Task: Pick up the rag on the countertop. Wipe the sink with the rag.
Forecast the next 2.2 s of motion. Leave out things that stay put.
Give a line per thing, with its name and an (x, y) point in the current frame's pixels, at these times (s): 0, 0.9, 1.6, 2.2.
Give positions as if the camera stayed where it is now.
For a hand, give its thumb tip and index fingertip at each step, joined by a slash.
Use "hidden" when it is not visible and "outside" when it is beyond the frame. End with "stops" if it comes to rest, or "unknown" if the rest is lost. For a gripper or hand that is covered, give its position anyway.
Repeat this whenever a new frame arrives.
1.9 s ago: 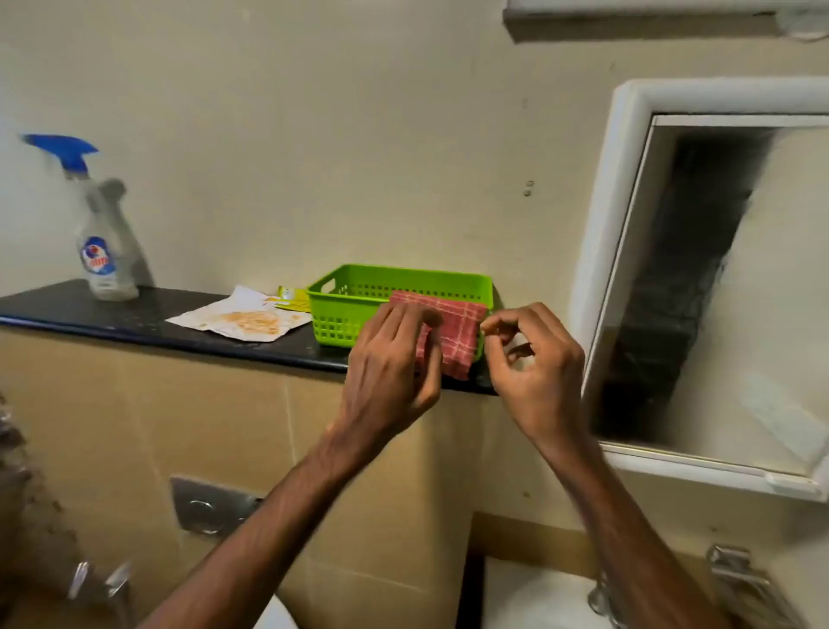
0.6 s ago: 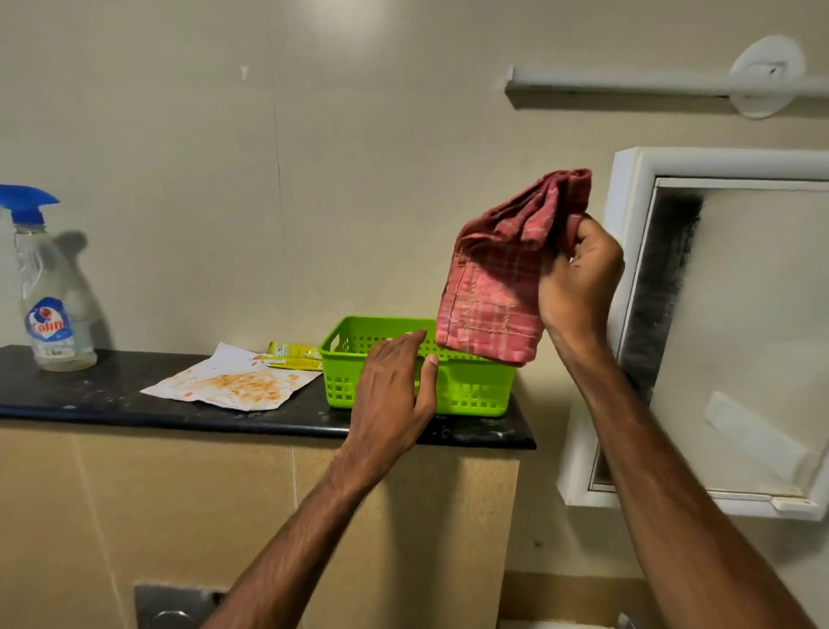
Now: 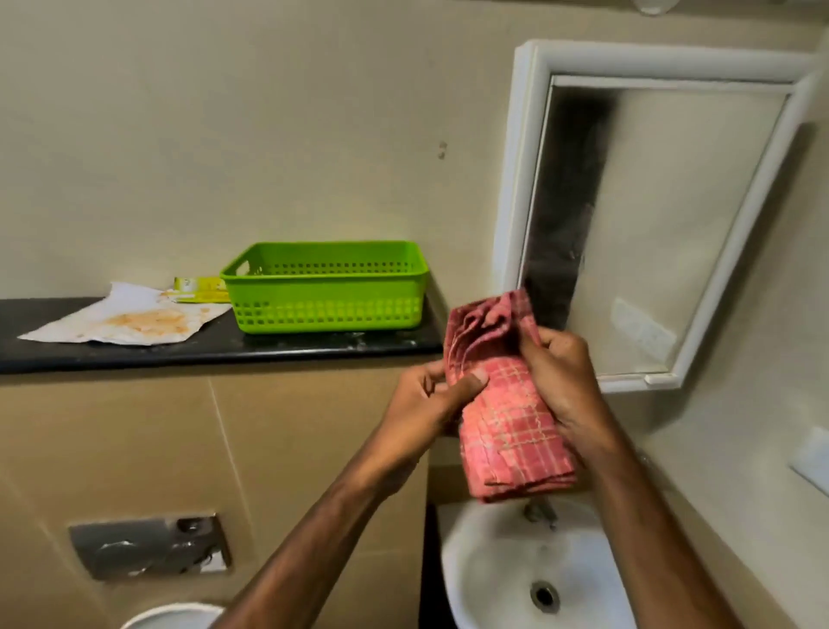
red checked rag: (503, 396) (543, 530) (497, 549) (530, 562)
left hand: (484, 381)/(486, 380) (514, 507)/(516, 483) (477, 526)/(492, 525) (506, 542)/(505, 542)
right hand: (507, 320)/(495, 344) (561, 510)/(565, 501) (496, 542)/(497, 530) (526, 566)/(522, 546)

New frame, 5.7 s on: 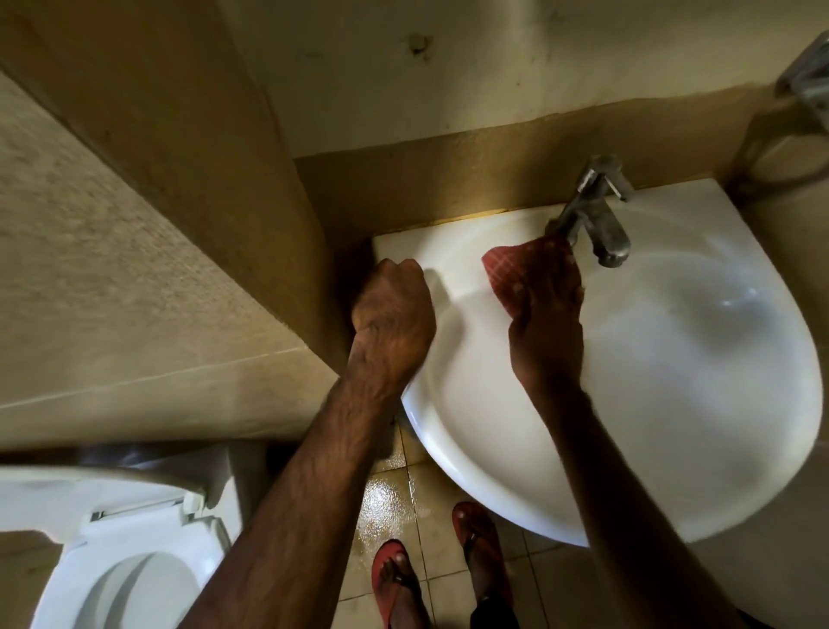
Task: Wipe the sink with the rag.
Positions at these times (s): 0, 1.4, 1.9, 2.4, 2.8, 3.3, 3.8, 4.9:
red checked rag: (528, 272) (454, 347) (428, 409) (445, 433) (495, 472) (467, 453) (646, 516) (473, 366)
right hand: (530, 291)/(544, 247) (439, 362)/(440, 331) (424, 443)/(411, 388) (443, 479)/(431, 420) (477, 507)/(458, 446) (462, 505)/(420, 466) (639, 554)/(620, 575) (453, 390)/(455, 346)

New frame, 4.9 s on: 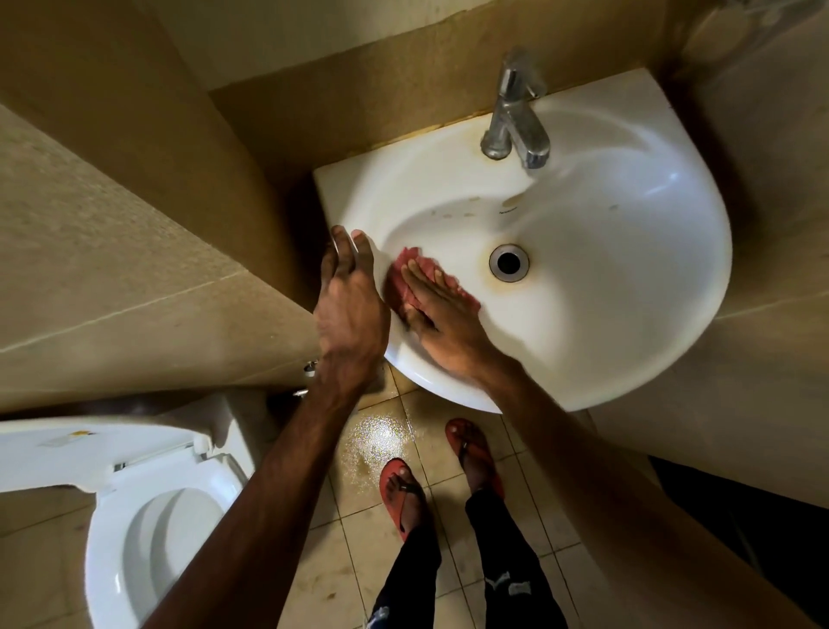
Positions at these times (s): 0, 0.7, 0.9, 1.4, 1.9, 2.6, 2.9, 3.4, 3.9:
red checked rag: (425, 284) (441, 274) (442, 282) (475, 294) (493, 327) (518, 351) (538, 385) (512, 379) (619, 369)
left hand: (357, 282)/(352, 230) (353, 297)/(352, 233) (364, 291)/(381, 246) (426, 305)/(427, 287) (420, 307)/(425, 299) (427, 310)/(424, 302) (424, 316)/(421, 300) (432, 318)/(423, 302) (452, 328)/(444, 315)
right hand: (407, 307)/(407, 268) (425, 304)/(424, 258) (430, 313)/(421, 268) (453, 320)/(443, 274) (486, 353)/(469, 319) (489, 352)/(490, 364) (513, 413)/(502, 381) (488, 402)/(475, 365) (591, 412)/(589, 360)

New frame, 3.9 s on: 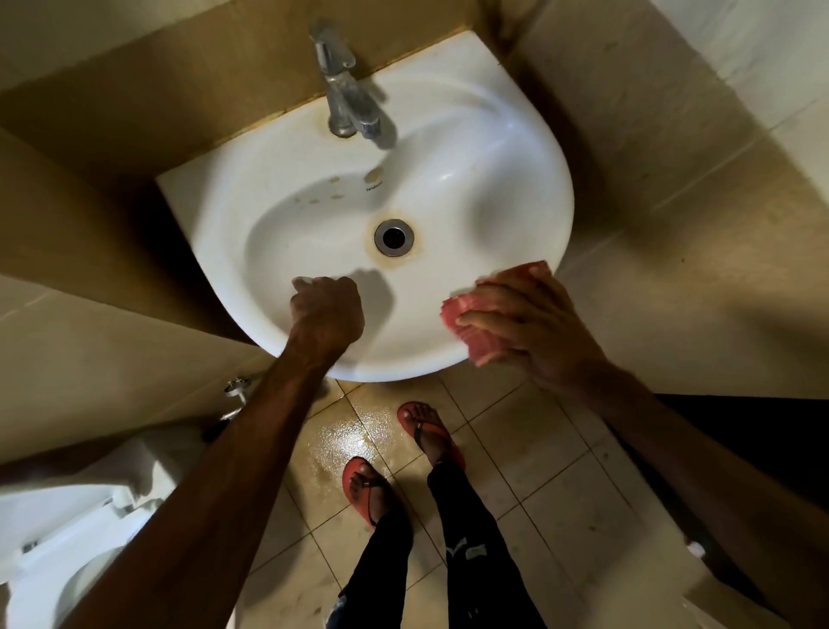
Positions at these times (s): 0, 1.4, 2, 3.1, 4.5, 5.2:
red checked rag: (492, 311) (495, 299) (461, 299) (445, 263) (552, 223) (541, 250)
left hand: (339, 308)/(332, 299) (380, 323)/(371, 313) (361, 322)/(356, 313) (373, 314)/(370, 305) (471, 299)/(471, 287) (478, 300)/(471, 289)
right hand: (475, 356)/(468, 310) (475, 339)/(466, 305) (430, 326)/(424, 311) (424, 293)/(412, 256) (526, 242)/(555, 198) (518, 270)/(544, 228)

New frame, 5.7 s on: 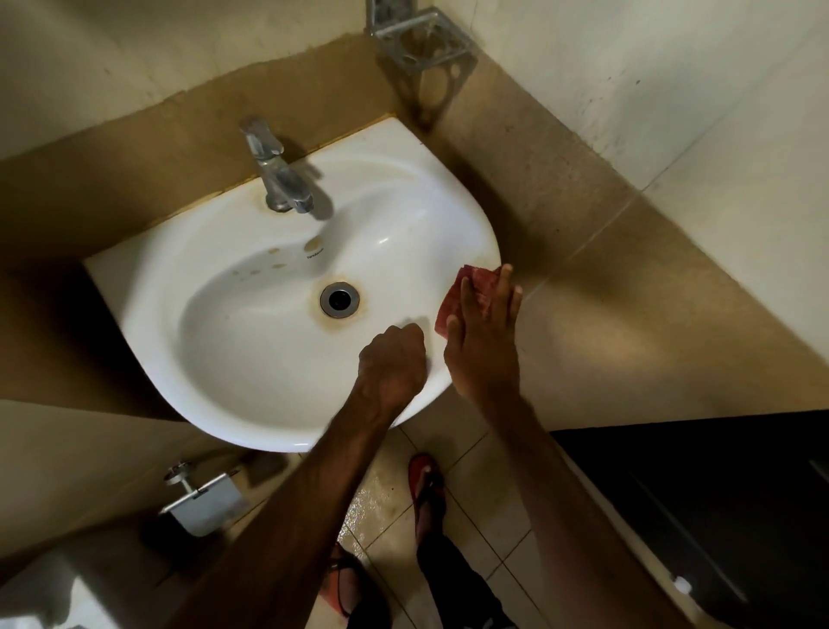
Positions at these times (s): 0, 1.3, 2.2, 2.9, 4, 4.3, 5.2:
red checked rag: (469, 300) (399, 283) (451, 227) (449, 189) (459, 242) (430, 260) (432, 222)
left hand: (419, 352)/(411, 343) (404, 334)/(388, 327) (420, 324)/(417, 308) (431, 310)/(428, 302) (419, 309)/(416, 297) (388, 322)/(383, 311) (370, 338)/(367, 326)
right hand: (453, 316)/(469, 277) (393, 316)/(365, 289) (453, 274)/(427, 242) (444, 220)/(443, 166) (468, 284)/(443, 264) (431, 298)/(395, 267) (440, 254)/(409, 234)

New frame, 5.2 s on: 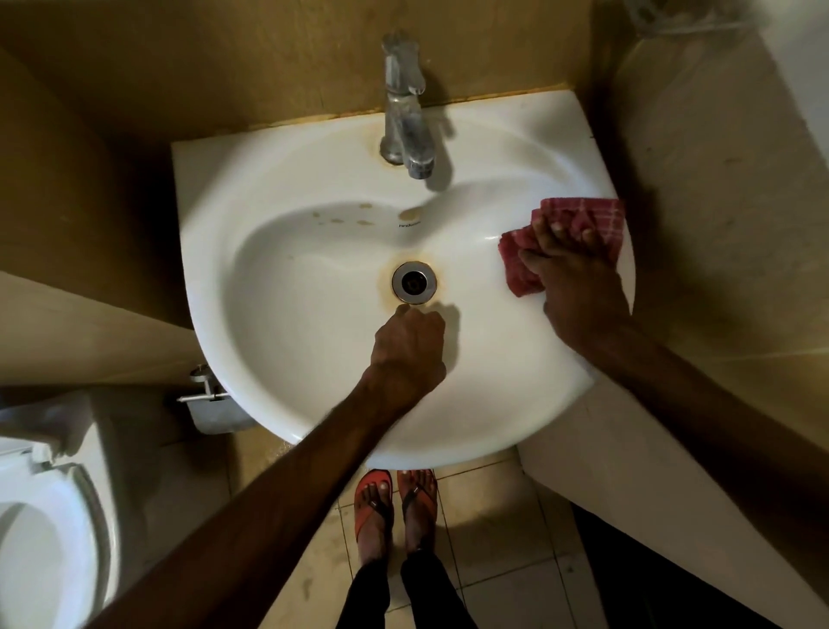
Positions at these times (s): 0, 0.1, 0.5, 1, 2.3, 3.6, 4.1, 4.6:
red checked rag: (561, 241) (536, 235) (450, 261) (533, 243) (527, 237) (466, 295) (455, 304) (563, 284)
left hand: (430, 345)/(431, 329) (429, 348)/(430, 328) (443, 333)/(434, 320) (430, 351)/(429, 332) (361, 330)/(363, 314) (404, 326)/(397, 304) (410, 335)/(402, 327) (398, 344)/(398, 319)
right hand: (552, 283)/(525, 243) (530, 279)/(503, 238) (437, 297)/(413, 261) (517, 275)/(499, 241) (495, 269)/(485, 248) (458, 308)/(457, 303) (455, 333)/(444, 332) (526, 302)/(523, 273)

